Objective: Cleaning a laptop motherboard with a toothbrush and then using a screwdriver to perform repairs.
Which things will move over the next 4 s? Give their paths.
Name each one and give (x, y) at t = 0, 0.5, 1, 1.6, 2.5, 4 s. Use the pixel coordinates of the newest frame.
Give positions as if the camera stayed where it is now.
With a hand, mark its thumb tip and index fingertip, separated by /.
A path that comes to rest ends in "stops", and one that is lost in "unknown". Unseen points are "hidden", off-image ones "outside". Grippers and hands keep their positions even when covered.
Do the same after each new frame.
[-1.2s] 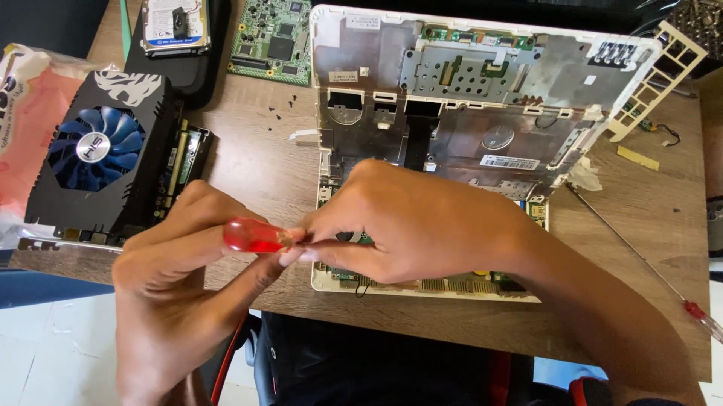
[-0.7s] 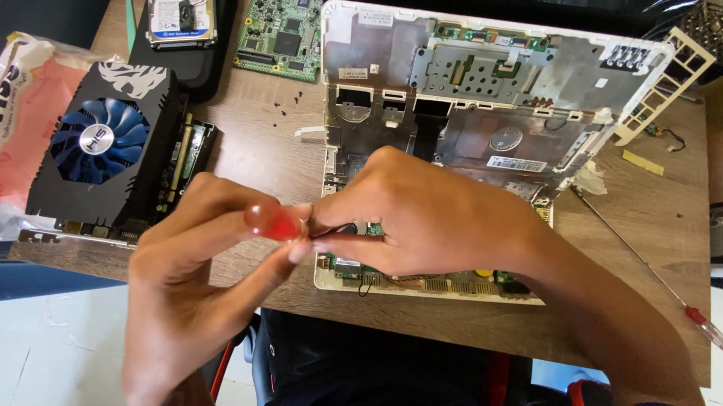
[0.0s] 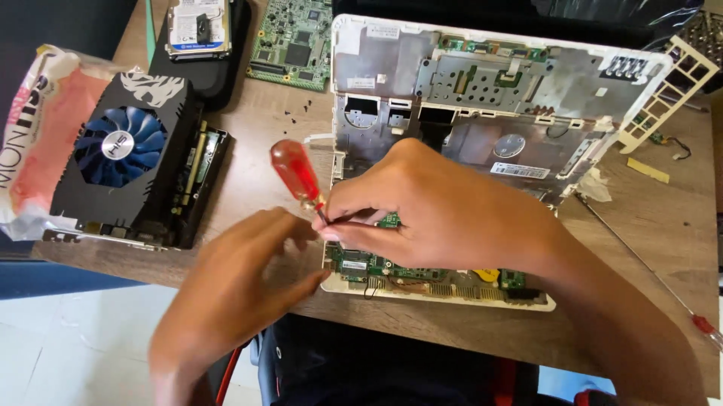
red-handled screwdriver: (307, 192) (320, 167) (356, 95) (360, 87) (352, 90) (380, 108)
left hand: (324, 277)/(312, 254) (335, 262)/(335, 255) (313, 224)/(305, 210) (368, 239)/(358, 219) (363, 254)/(331, 193) (338, 248)/(332, 240)
right hand: (320, 241)/(329, 243) (324, 229)/(320, 224) (352, 185)/(364, 192) (354, 179)/(369, 190) (353, 183)/(347, 168) (344, 157)/(338, 141)

